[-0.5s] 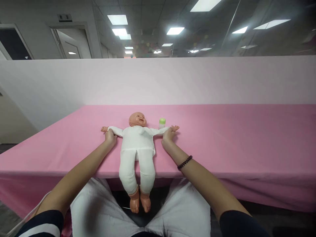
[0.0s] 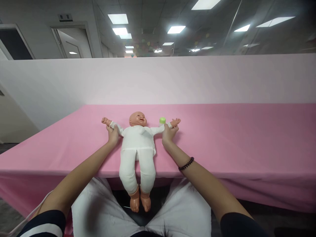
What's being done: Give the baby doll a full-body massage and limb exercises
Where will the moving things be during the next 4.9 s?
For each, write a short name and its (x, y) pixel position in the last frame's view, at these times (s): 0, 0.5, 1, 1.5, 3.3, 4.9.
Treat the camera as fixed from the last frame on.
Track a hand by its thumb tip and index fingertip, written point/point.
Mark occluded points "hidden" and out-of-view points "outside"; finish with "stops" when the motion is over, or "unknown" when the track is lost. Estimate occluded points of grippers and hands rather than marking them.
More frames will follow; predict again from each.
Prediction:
right hand: (165, 125)/(173, 121) (143, 137)/(136, 134) (161, 121)/(170, 115) unknown

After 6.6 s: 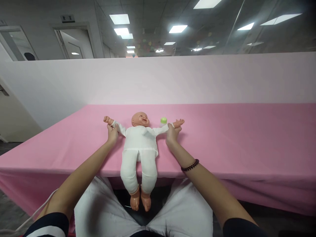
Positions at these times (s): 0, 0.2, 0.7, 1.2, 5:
left hand: (118, 125)/(114, 123) (126, 129)/(125, 123) (131, 134)/(135, 129) (118, 128)/(116, 126) (136, 214)/(124, 194)
right hand: (169, 124)/(176, 120) (156, 125)/(162, 117) (148, 137)/(142, 132) (169, 124)/(176, 119) unknown

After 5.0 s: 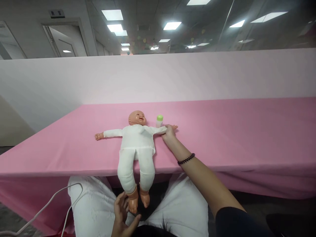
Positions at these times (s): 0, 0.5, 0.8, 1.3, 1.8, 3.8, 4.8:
left hand: (136, 210)/(123, 192) (131, 208)/(122, 194) (124, 209)/(117, 196) (99, 175)/(91, 170) (125, 144)/(122, 142) (106, 160)/(99, 154) (114, 119)/(110, 116)

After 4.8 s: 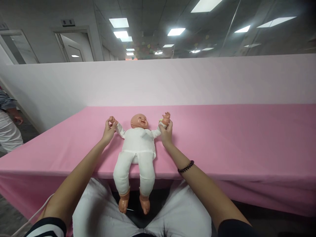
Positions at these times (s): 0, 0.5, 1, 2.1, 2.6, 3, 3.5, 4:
left hand: (116, 122)/(113, 119) (108, 122)/(108, 124) (106, 124)/(105, 126) (108, 121)/(106, 125) (108, 123)/(106, 123) (109, 126)/(105, 123) stops
right hand: (160, 124)/(165, 117) (171, 122)/(173, 123) (174, 127)/(176, 127) (173, 127)/(175, 127) (174, 126)/(176, 127) (175, 126)/(177, 127) (174, 128)/(176, 127) (175, 129)/(177, 127)

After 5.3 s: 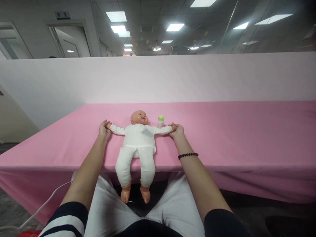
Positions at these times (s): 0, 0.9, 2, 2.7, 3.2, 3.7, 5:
right hand: (173, 124)/(175, 123) (173, 123)/(175, 123) (162, 123)/(166, 113) (154, 125)/(155, 119) (153, 126)/(151, 120) (157, 123)/(154, 121) (161, 140)/(155, 138)

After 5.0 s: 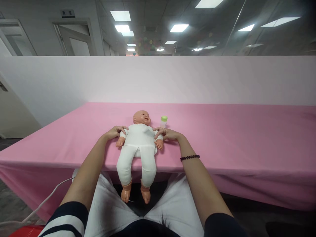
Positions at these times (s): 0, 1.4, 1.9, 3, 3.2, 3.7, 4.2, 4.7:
left hand: (123, 137)/(125, 134) (125, 126)/(124, 131) (123, 133)/(124, 128) unknown
right hand: (162, 140)/(156, 138) (156, 124)/(157, 119) (161, 134)/(156, 129) (156, 125)/(157, 121) (155, 126)/(155, 122) (156, 126)/(157, 118) (160, 134)/(156, 131) (162, 137)/(155, 134)

